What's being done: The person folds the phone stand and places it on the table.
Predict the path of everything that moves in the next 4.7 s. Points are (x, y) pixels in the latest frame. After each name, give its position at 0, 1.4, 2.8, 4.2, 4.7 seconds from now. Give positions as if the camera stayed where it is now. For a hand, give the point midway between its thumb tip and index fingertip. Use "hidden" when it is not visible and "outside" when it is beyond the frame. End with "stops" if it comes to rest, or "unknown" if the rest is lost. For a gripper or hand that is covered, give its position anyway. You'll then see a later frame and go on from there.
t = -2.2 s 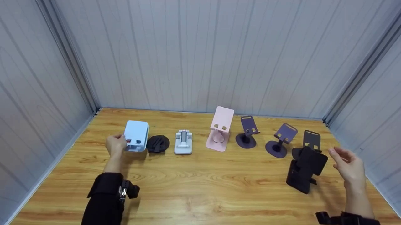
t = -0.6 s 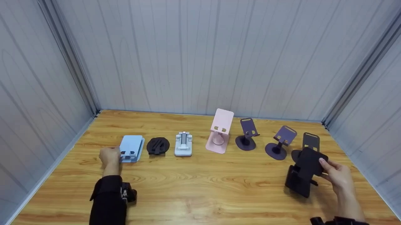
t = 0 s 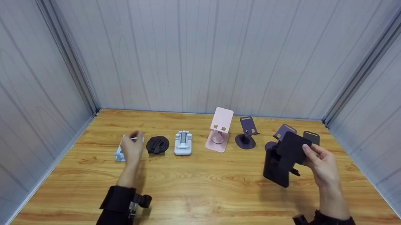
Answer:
black rectangular-base phone stand: (285, 159) (238, 163) (233, 161) (234, 164) (235, 166)
left hand: (138, 131) (228, 175) (222, 173) (227, 176) (228, 178)
right hand: (300, 145) (247, 145) (241, 158) (241, 154) (251, 143)

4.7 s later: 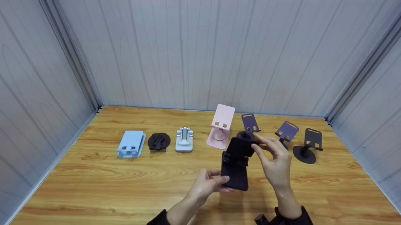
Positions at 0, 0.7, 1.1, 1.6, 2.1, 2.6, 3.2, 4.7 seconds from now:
black rectangular-base phone stand: (236, 162) (232, 163) (230, 164) (227, 163) (227, 163) (225, 160) (227, 159) (230, 156)
left hand: (228, 175) (224, 172) (222, 171) (220, 169) (219, 169) (217, 167) (221, 164) (219, 158)
right hand: (251, 140) (249, 145) (245, 149) (240, 158) (239, 163) (233, 169) (238, 161) (236, 150)

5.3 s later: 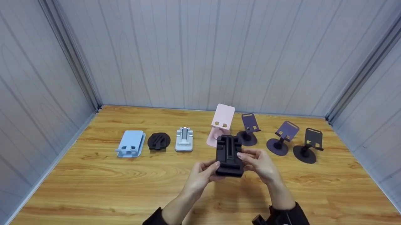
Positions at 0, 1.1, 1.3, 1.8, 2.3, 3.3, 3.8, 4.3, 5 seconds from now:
black rectangular-base phone stand: (229, 156) (195, 158) (173, 162) (136, 176) (118, 183) (115, 184) stops
dark gray round-base phone stand: (309, 146) (309, 146) (309, 146) (309, 146) (309, 146) (310, 147) (314, 150) (294, 141) (253, 152)
left hand: (219, 160) (180, 162) (158, 166) (119, 181) (99, 190) unknown
right hand: (236, 152) (269, 136) (303, 129) (330, 138) (325, 140) (319, 144) (319, 142) (300, 135) (263, 146)

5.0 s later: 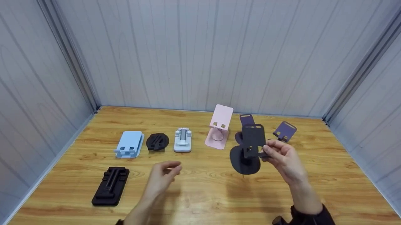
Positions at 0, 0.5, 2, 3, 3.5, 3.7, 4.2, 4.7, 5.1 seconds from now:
dark gray round-base phone stand: (249, 149) (235, 153) (224, 161) (224, 159) (226, 162) (227, 164) (228, 167) stops
left hand: (179, 164) (215, 160) (209, 160) (211, 159) (214, 162) (215, 162) stops
right hand: (261, 145) (246, 152) (232, 167) (235, 155) (238, 147) (233, 150) (232, 157) stops

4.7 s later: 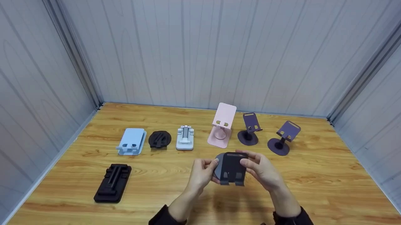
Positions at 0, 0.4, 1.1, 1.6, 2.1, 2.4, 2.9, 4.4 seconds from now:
dark gray round-base phone stand: (231, 168) (232, 168) (233, 167) (233, 167) (231, 168) (231, 169) (232, 165) (192, 167)
left hand: (219, 161) (219, 161) (224, 157) (227, 161) (226, 162) (226, 163) (223, 160) (182, 164)
right hand: (235, 153) (233, 154) (237, 152) (237, 152) (235, 154) (234, 155) (236, 153) (270, 133)

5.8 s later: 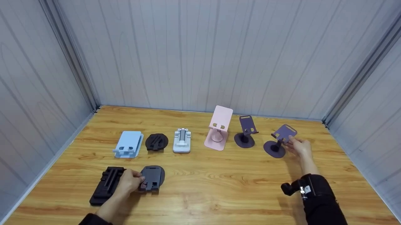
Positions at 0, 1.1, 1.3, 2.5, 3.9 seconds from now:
purple round-base phone stand: (280, 141) (277, 141) (269, 140) (236, 157) (227, 162)
left hand: (141, 176) (164, 163) (183, 162) (219, 160) (211, 159)
right hand: (290, 137) (287, 134) (281, 132) (245, 144) (237, 157)

